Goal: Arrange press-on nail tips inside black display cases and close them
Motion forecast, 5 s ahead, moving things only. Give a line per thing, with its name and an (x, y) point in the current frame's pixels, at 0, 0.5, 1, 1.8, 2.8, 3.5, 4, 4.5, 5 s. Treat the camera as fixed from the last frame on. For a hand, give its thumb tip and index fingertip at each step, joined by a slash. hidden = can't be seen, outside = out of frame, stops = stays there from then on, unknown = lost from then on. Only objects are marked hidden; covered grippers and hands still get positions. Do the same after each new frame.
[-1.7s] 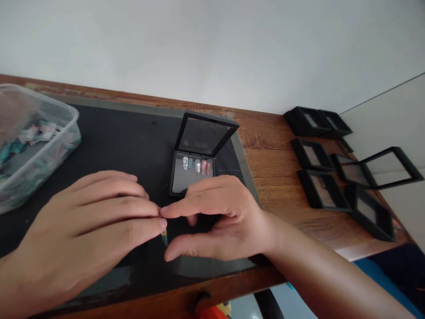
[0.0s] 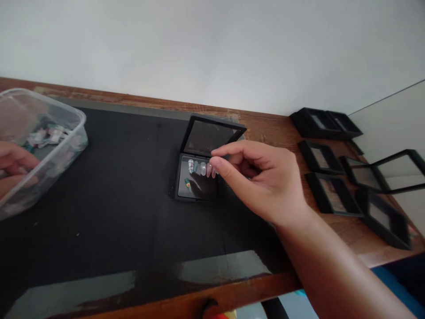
translucent nude nail tip: hidden hidden (144, 204) (167, 224) (166, 222) (164, 247) (173, 265) (172, 237) (172, 209)
right hand: (208, 157)/(209, 159) (205, 162)/(206, 171) (171, 219)/(174, 206) (164, 237)/(160, 216) (163, 258)/(175, 229) (158, 269)/(174, 235) (181, 204)/(183, 212) (176, 220)/(180, 222) (177, 210)/(173, 208)

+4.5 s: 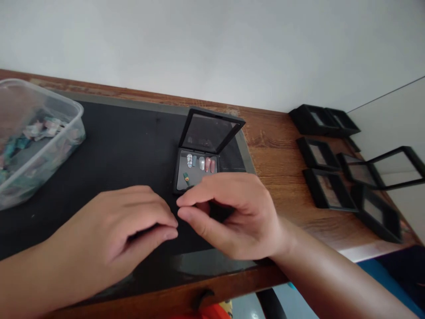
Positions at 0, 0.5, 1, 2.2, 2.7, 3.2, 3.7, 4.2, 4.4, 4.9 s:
translucent nude nail tip: (172, 228) (171, 201) (170, 196) hidden hidden hidden hidden (164, 206) (165, 209) (170, 220)
left hand: (174, 220)/(175, 233) (168, 200)/(178, 190) (165, 198)/(168, 179) (169, 200)/(166, 187) (164, 202)/(166, 191) (164, 211)/(170, 197) (174, 211)/(177, 210) (165, 205)/(168, 200) (156, 208)/(174, 200) (156, 216)/(173, 200)
right hand: (175, 211)/(179, 213) (177, 202)/(172, 200) (173, 201)/(167, 188) (172, 202)/(165, 203) (172, 208)/(167, 207) (171, 215)/(169, 212) (172, 219)/(166, 216) (180, 211)/(162, 206) (171, 211)/(172, 186) (165, 244)/(164, 213)

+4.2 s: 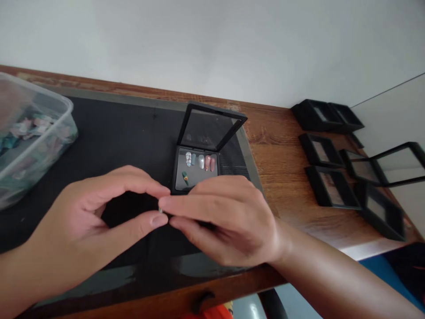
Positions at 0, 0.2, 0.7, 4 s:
translucent nude nail tip: (161, 209) (161, 212) (167, 224) (191, 179)
left hand: (162, 207)/(165, 202) (153, 210)/(171, 202) (153, 218)/(170, 202) (136, 198)/(158, 166)
right hand: (178, 214)/(158, 209) (168, 214)/(168, 188) (161, 250)/(160, 217) (169, 221)/(163, 196)

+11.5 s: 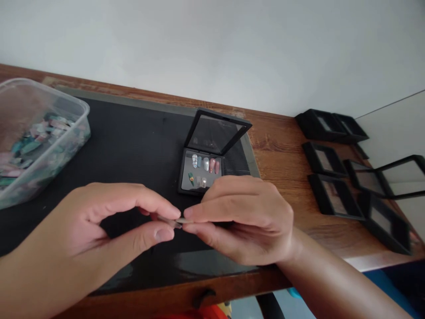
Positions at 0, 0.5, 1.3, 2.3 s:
pale pink nail tip: (184, 221) (192, 190) hidden hidden
shiny grey nail tip: (170, 222) (157, 200) (155, 213) (168, 216)
left hand: (159, 219)/(169, 218) (149, 200)/(166, 195) (158, 210)/(159, 218) (168, 211)/(168, 185)
right hand: (184, 225)/(184, 226) (191, 191)/(192, 197) unknown

